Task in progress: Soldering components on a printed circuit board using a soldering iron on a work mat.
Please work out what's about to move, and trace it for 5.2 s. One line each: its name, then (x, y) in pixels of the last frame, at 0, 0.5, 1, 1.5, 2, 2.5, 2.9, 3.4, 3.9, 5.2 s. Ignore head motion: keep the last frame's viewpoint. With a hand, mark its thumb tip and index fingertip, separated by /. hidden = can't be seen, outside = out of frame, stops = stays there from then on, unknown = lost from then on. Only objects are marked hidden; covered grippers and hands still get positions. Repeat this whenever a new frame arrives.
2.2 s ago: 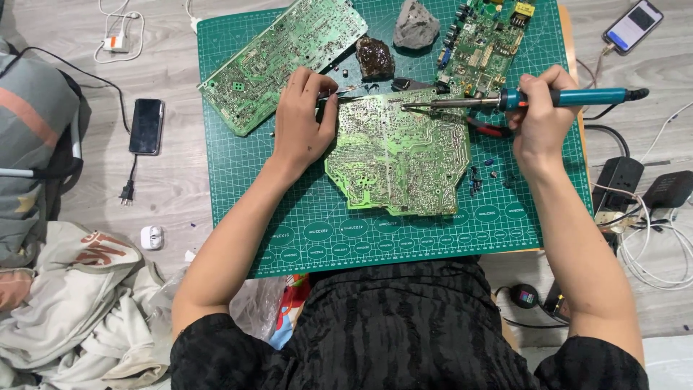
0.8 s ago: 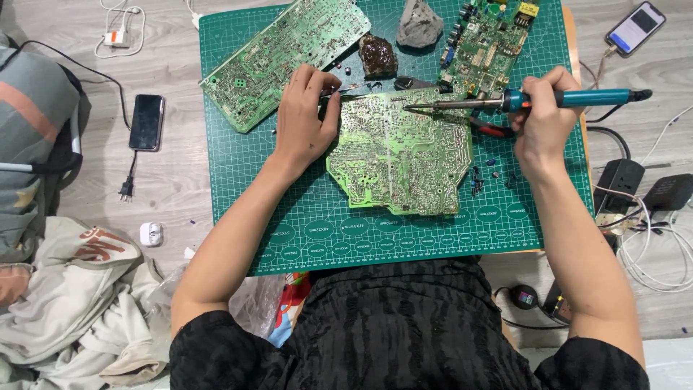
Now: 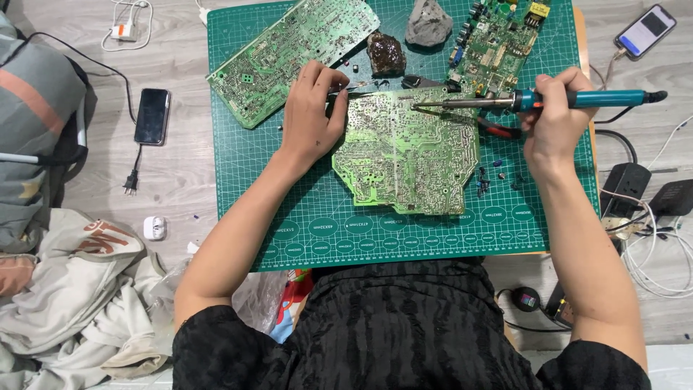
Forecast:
metal tweezers: (345, 89) (345, 89) (345, 88) (345, 86) (344, 88) (347, 95) (365, 107) (365, 110) (367, 110) (344, 89)
left hand: (344, 92)/(344, 83) (344, 92)/(344, 83) (342, 91)/(342, 82) (342, 90)/(344, 81) (343, 91)/(343, 82) (348, 94)/(348, 86) (365, 108)/(365, 100) (364, 110)/(364, 102) (363, 109)/(363, 101) (347, 91)/(347, 84)

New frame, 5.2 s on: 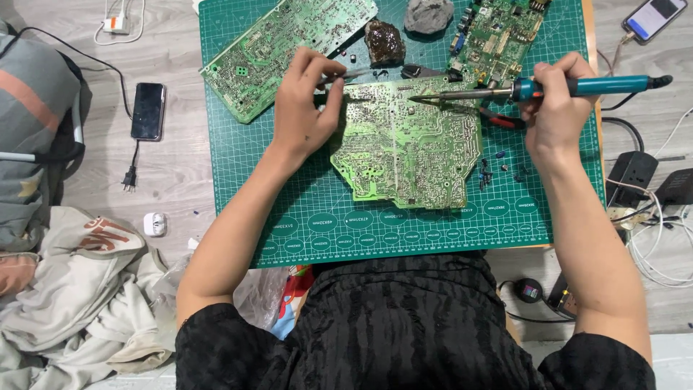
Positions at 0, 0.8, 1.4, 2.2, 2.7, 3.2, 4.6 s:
teal soldering iron: (533, 89) (534, 97) (539, 100) (531, 102) (518, 103) stops
metal tweezers: (338, 78) (340, 80) (340, 81) (341, 86) (342, 91) (366, 131) (374, 129)
left hand: (341, 80)/(341, 73) (340, 83)/(340, 75) (341, 85)/(341, 77) (345, 89)/(345, 81) (347, 93)/(348, 85) (356, 128)/(358, 123) (368, 121)/(373, 121)
right hand: (543, 63)/(554, 85) (542, 71)/(550, 89) (546, 74)/(558, 87) (542, 76)/(553, 93) (525, 78)/(536, 91) (518, 80)/(528, 97) (516, 80)/(528, 96)

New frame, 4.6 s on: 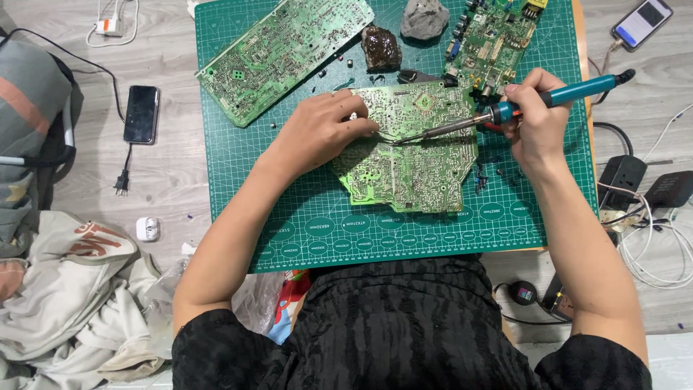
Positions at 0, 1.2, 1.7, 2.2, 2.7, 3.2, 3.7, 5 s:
teal soldering iron: (509, 109) (522, 109) (523, 108) (523, 113) (516, 118) (519, 115) (512, 109) (511, 108)
metal tweezers: (374, 133) (374, 140) (373, 141) (371, 140) (372, 142) (370, 148) (368, 142) (370, 141)
left hand: (368, 125)/(373, 126) (370, 138)/(369, 138) (370, 139)/(369, 137) (363, 139)/(364, 137) (368, 144)/(367, 136) (366, 149)/(365, 143) (363, 143)/(363, 139) (367, 139)/(365, 138)
right hand: (511, 87)/(523, 103) (526, 85)/(539, 99) (530, 82)/(542, 97) (530, 88)/(540, 103) (528, 91)/(534, 114) (529, 87)/(535, 108) (522, 80)/(529, 104) (517, 82)/(525, 103)

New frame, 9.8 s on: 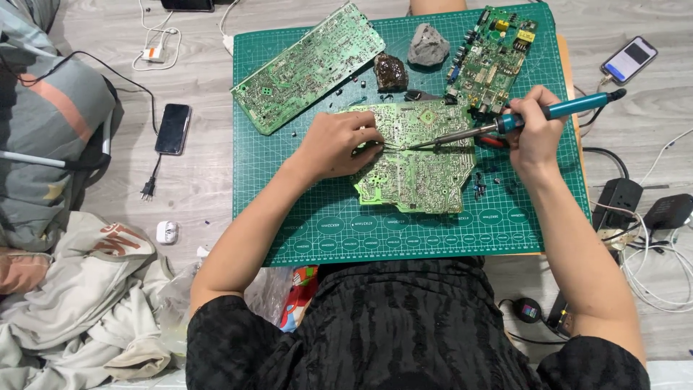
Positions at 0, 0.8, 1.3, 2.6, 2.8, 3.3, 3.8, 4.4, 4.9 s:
right hand: (516, 96)/(524, 117) (513, 100)/(519, 121) (515, 98)/(521, 120) (506, 102)/(514, 121) (503, 99)/(512, 118) (502, 98)/(509, 116) (503, 100)/(511, 119) (505, 101)/(513, 120) (516, 99)/(523, 117)

